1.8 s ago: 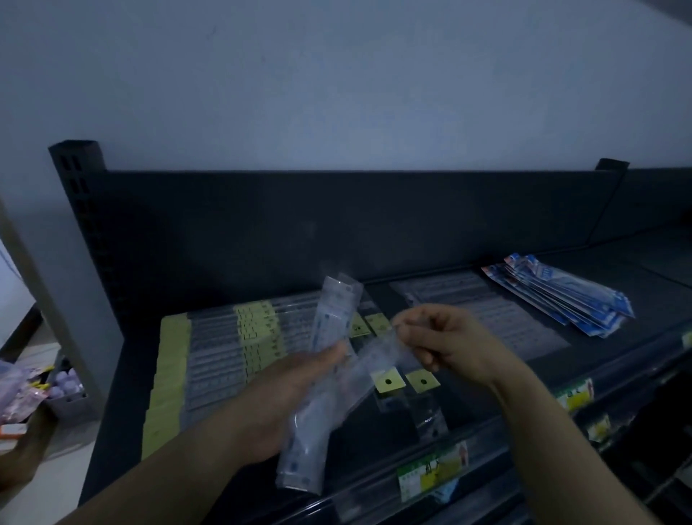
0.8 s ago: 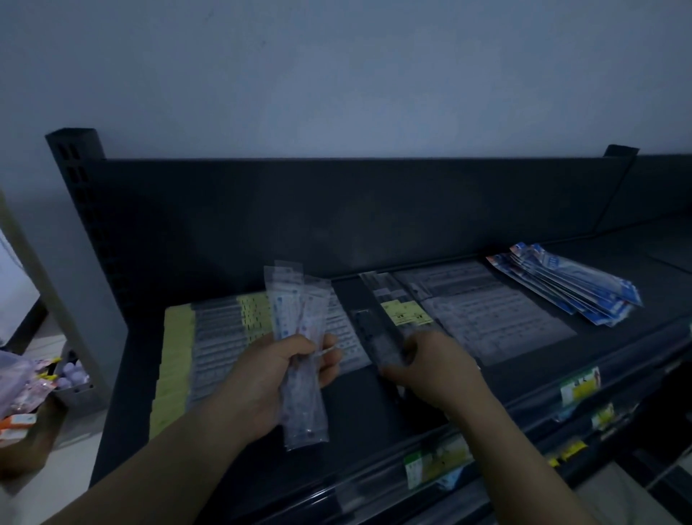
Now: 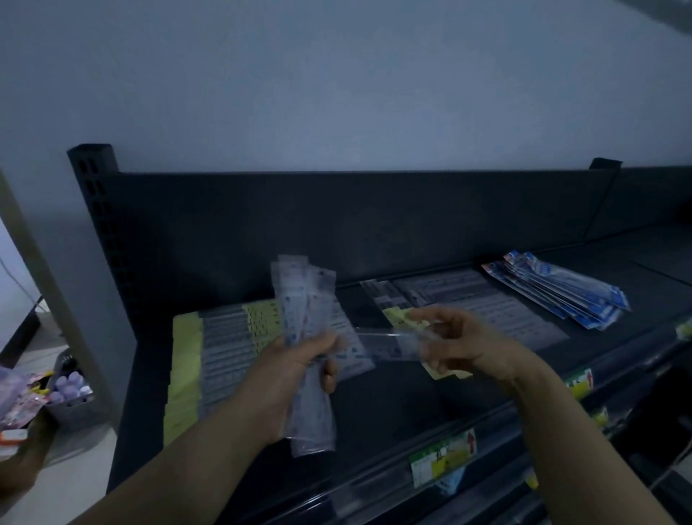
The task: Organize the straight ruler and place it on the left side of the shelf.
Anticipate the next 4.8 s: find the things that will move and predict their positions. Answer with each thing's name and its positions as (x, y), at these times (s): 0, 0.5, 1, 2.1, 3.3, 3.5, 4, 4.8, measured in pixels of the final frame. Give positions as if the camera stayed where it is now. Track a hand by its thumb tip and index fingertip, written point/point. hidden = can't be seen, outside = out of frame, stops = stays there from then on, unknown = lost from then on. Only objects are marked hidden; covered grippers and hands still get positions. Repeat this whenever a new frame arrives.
bunch of clear packaged rulers: (307, 355) (316, 362) (326, 360) (302, 350) (318, 355) (284, 338) (295, 335) (301, 349)
clear packaged ruler: (391, 345) (386, 334) (397, 322) (407, 310) (334, 342) (330, 356) (327, 349) (342, 303)
left hand: (342, 336)/(342, 342) (341, 322)/(357, 345) (357, 338)/(363, 344) (342, 337)/(340, 335) (350, 337)/(353, 338) (320, 320)/(325, 320) (321, 312)/(332, 311) (316, 302)/(327, 310)
right hand: (415, 361)/(405, 324) (411, 321)/(410, 321) (412, 313)/(434, 287) (428, 303)/(428, 306) (346, 358)/(354, 354) (367, 365)/(374, 356) (354, 369)/(357, 352) (374, 333)/(370, 324)

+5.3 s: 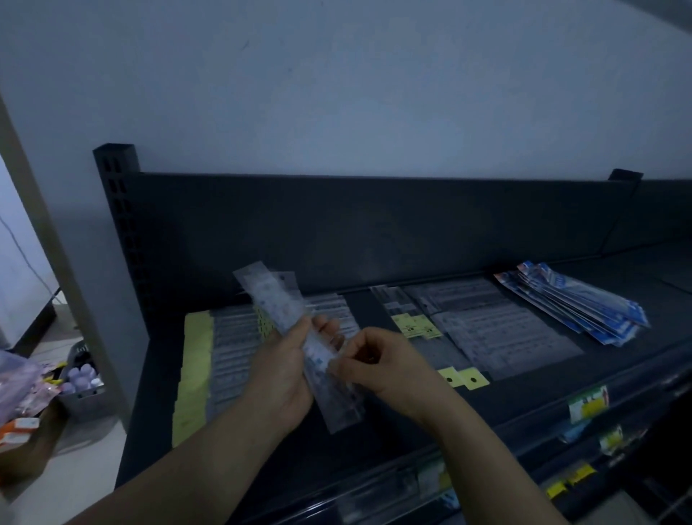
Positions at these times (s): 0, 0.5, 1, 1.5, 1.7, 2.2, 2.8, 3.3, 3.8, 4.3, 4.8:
bunch of clear packaged rulers: (303, 346) (340, 345) (350, 406) (419, 359) (475, 350) (527, 349) (554, 366) (532, 355) (552, 366) (539, 375) (539, 375)
left hand: (313, 313)/(324, 313) (304, 322)/(289, 299) (302, 418)/(303, 397) (377, 363)/(374, 359) (435, 352)/(436, 348) (499, 346)/(491, 331) (533, 360)/(508, 334) (531, 352)/(493, 321) (540, 361)/(505, 325) (450, 336)/(398, 326) (430, 341)/(389, 321)
right hand: (328, 363)/(344, 364) (395, 367)/(380, 349) (397, 408)/(392, 386) (467, 364)/(463, 338) (515, 351)/(504, 322) (555, 344)/(536, 326) (577, 337)/(548, 315) (539, 335)/(521, 308) (566, 342)/(546, 311) (491, 331)/(468, 319) (463, 334)/(440, 322)

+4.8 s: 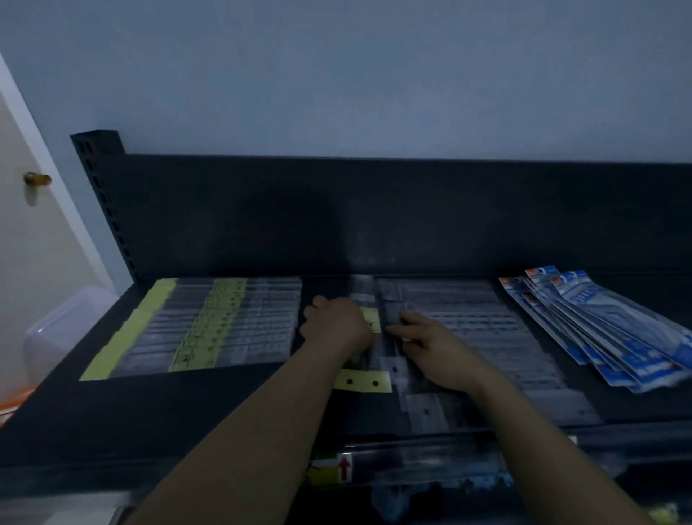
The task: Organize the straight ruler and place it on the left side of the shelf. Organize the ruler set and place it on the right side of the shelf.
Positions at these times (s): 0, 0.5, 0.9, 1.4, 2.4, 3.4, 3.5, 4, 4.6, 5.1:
clear rulers with yellow labels: (365, 325) (359, 324) (341, 325) (320, 341) (178, 356) (169, 394) (168, 396) (182, 395) (181, 402) (167, 409)
left hand: (369, 339)/(338, 312) (371, 339)/(338, 317) (347, 338)/(331, 330) (282, 361)/(283, 351) (127, 361)/(130, 352) (121, 393)/(124, 340) (104, 402)/(130, 349) (166, 356)/(163, 314) (165, 368)/(163, 326) (177, 354)/(215, 327)
right hand: (405, 338)/(388, 322) (405, 344)/(387, 326) (411, 338)/(388, 322) (381, 315)/(378, 298) (268, 342)/(263, 358) (255, 379)/(288, 331) (252, 387)/(287, 337) (242, 342)/(279, 302) (236, 369)/(276, 325) (288, 358)/(315, 316)

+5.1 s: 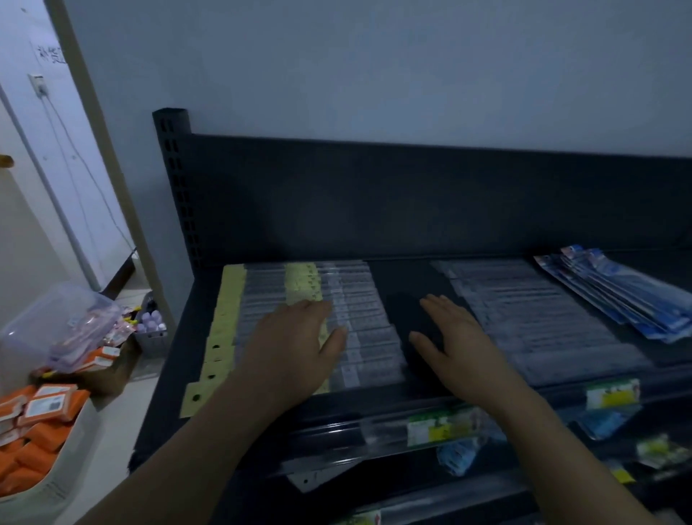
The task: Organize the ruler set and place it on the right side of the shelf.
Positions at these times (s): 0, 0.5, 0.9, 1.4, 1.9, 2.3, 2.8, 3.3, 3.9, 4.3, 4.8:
stack of blue-and-white ruler set packs: (642, 286) (642, 286) (642, 286) (599, 293) (586, 304) (561, 288) (565, 278) (556, 293) (560, 301) (533, 296) (533, 299)
blue-and-white ruler set pack: hidden hidden hidden hidden hidden (667, 268) (666, 277) (662, 268) (674, 269) (597, 288) (594, 292)
blue-and-white ruler set pack: hidden hidden hidden hidden hidden hidden hidden hidden hidden (635, 284) (655, 271)
left hand: (347, 328)/(336, 305) (576, 331)/(542, 310) (668, 315)/(624, 300) (668, 293)/(649, 298) (668, 292)/(657, 297) (632, 275)/(625, 290) (636, 267)/(640, 277) (626, 281)/(620, 283) (634, 286)/(645, 280) (601, 283)/(596, 276) (592, 282)/(585, 276)
right hand: (411, 330)/(420, 292) (613, 340)/(600, 307) outside/(683, 302) (677, 299)/(676, 294) (671, 292)/(676, 299) (669, 283)/(653, 277) (676, 264)/(668, 255) (676, 264)/(682, 257) outside (646, 289)/(637, 261) (667, 261)/(660, 274)

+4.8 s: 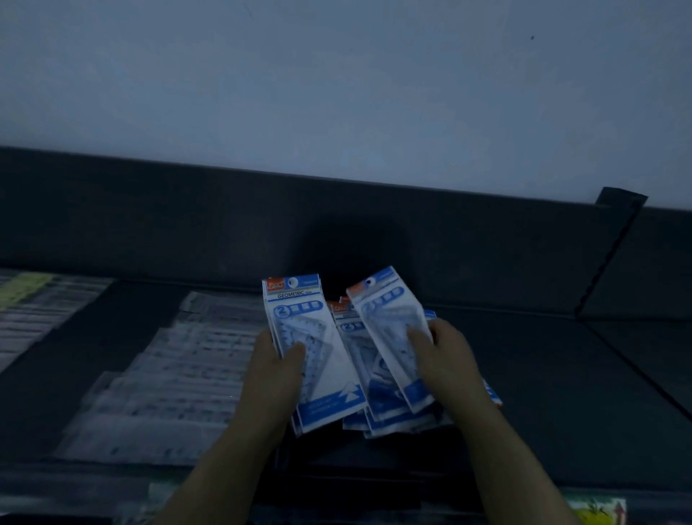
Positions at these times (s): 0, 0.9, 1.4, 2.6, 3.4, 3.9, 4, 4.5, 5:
stack of blue-and-white ruler set packs: (311, 352) (347, 343) (376, 349) (365, 351) (332, 341) (336, 352) (338, 352) (348, 355) (350, 355)
blue-and-white ruler set pack: (398, 336) (345, 344) hidden hidden hidden hidden hidden hidden hidden
blue-and-white ruler set pack: hidden (456, 340) (391, 343) (366, 357) hidden hidden hidden hidden hidden
blue-and-white ruler set pack: hidden hidden hidden (413, 339) (327, 341) (330, 352) (333, 353) (343, 356) (344, 355)
blue-and-white ruler set pack: hidden hidden hidden (433, 381) (422, 365) (425, 372) (429, 372) (457, 374) (461, 365)
left hand: (297, 337)/(294, 328) (335, 344)/(333, 327) (379, 345)/(366, 321) (364, 346)/(345, 326) (323, 339)/(318, 313) (322, 352)/(328, 321) (325, 353)/(331, 322) (334, 351)/(339, 324) (337, 352)/(344, 323)
right hand: (410, 325)/(408, 341) (462, 332)/(463, 350) (407, 325)/(405, 322) (460, 315)/(463, 303) (420, 348)/(437, 336) (416, 368)/(444, 329) (420, 371)/(448, 327) (449, 367)/(476, 350) (484, 338)/(490, 354)

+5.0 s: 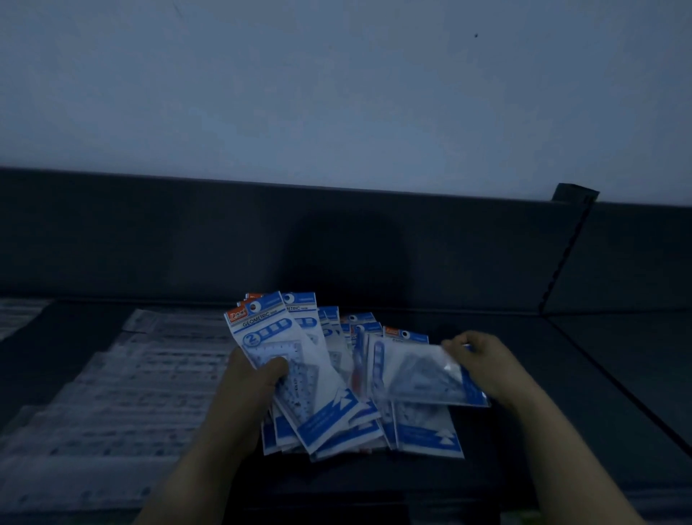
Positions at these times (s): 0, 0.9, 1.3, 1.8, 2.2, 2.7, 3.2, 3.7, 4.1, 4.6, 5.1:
stack of blue-and-white ruler set packs: (294, 371) (303, 368) (311, 377) (313, 375) (325, 381) (303, 383) (331, 377) (388, 358) (493, 332) (515, 354) (490, 310)
blue-and-white ruler set pack: (419, 371) (301, 368) (311, 377) (313, 375) (325, 381) hidden hidden hidden hidden hidden hidden
blue-and-white ruler set pack: (422, 413) (422, 398) (437, 404) (426, 400) (394, 366) (303, 381) hidden hidden hidden hidden hidden
blue-and-white ruler set pack: hidden (378, 382) (378, 382) (378, 382) (383, 381) (388, 381) (357, 349) (394, 351) hidden hidden hidden
left hand: (284, 368)/(291, 337) (295, 362)/(274, 331) (305, 368)/(286, 342) (308, 369)/(290, 345) (329, 364)/(320, 341) (303, 368)/(279, 341) (330, 345)/(305, 331) (370, 332)/(359, 312) (473, 318)/(398, 261) (491, 356)/(463, 329) (456, 303)/(443, 280)
right hand: (441, 343)/(448, 359) (387, 402)/(425, 366) (404, 408)/(443, 381) (419, 400)/(438, 359) (401, 356)/(399, 333) (379, 406)/(405, 383) (369, 363)/(367, 362) (388, 374)/(381, 342) (519, 356)/(507, 330) (544, 371)/(544, 321) (511, 320)/(516, 288)

